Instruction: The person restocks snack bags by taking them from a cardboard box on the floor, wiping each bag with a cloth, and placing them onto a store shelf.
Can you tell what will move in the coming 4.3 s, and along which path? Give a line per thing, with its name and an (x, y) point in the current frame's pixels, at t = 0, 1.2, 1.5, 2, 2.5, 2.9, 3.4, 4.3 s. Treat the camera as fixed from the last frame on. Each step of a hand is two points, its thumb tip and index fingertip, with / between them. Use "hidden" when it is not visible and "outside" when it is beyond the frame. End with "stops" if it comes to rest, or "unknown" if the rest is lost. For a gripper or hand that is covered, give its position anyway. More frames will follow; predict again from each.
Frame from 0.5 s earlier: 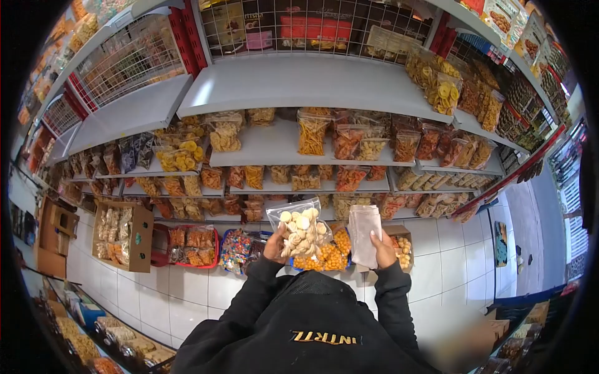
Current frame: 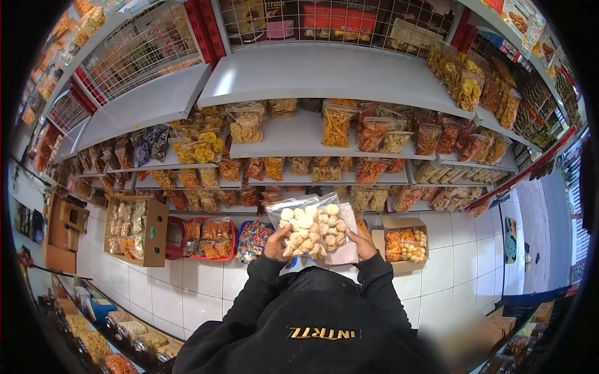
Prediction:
pale pink cloth: (345, 239) (387, 234) (363, 235) (378, 241) (381, 249) hidden hidden (346, 241)
clear bag of pale round snacks: (297, 229) (315, 228) (330, 239) (340, 236) (358, 230) (328, 224) (314, 232) (334, 224)
clear bag of beige round snacks: (327, 228) (337, 250) (344, 258) (356, 253) (362, 259) (336, 256) (323, 258) (307, 228)
left hand: (287, 225)/(300, 220) (312, 230)/(318, 234) (336, 236)/(342, 238) (328, 235)/(336, 233) (352, 234)/(356, 238) (326, 233)/(321, 229) (335, 274)/(304, 239) (299, 232)/(306, 217)
right hand: (348, 230)/(342, 221) (387, 244)/(387, 226) (358, 257)/(355, 234) (386, 262)/(381, 244) (379, 244)/(365, 240) (346, 246)/(336, 237) (324, 240)/(317, 229) (340, 240)/(341, 225)

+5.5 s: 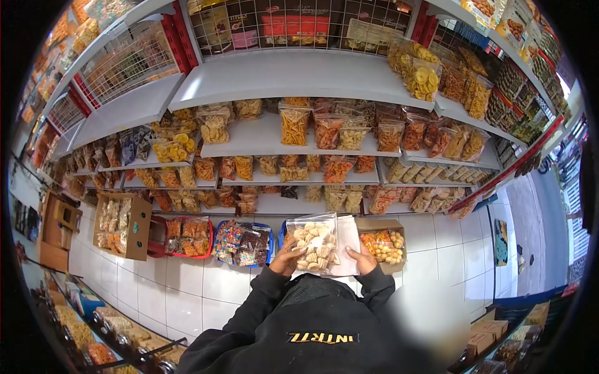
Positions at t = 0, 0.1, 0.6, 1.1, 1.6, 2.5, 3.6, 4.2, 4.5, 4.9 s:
pale pink cloth: (347, 246) (352, 242) (332, 234) (312, 241) (298, 246) (228, 87) stops
clear bag of pale round snacks: hidden hidden hidden hidden (302, 225) (228, 221) (375, 163) (379, 57) (371, 51) (372, 49)
clear bag of beige round snacks: (313, 244) (314, 246) (315, 259) (298, 268) hidden hidden (321, 160) (365, 38) hidden hidden
left hand: (302, 249)/(304, 236) (304, 253)/(306, 238) (296, 238)/(321, 241) (288, 235)/(307, 232) (274, 222)/(297, 225) (207, 219)/(227, 216) (317, 153)/(318, 151) (357, 35)/(357, 39) (352, 35)/(357, 35) (361, 24)/(358, 34)
right hand: (346, 249)/(345, 236) (355, 247)/(354, 235) (333, 257)/(325, 235) (311, 265)/(297, 248) (301, 268)/(290, 256) (234, 81)/(245, 67) (376, 177)/(381, 165) (384, 62)/(383, 57) (379, 54)/(379, 53) (378, 51)/(384, 51)

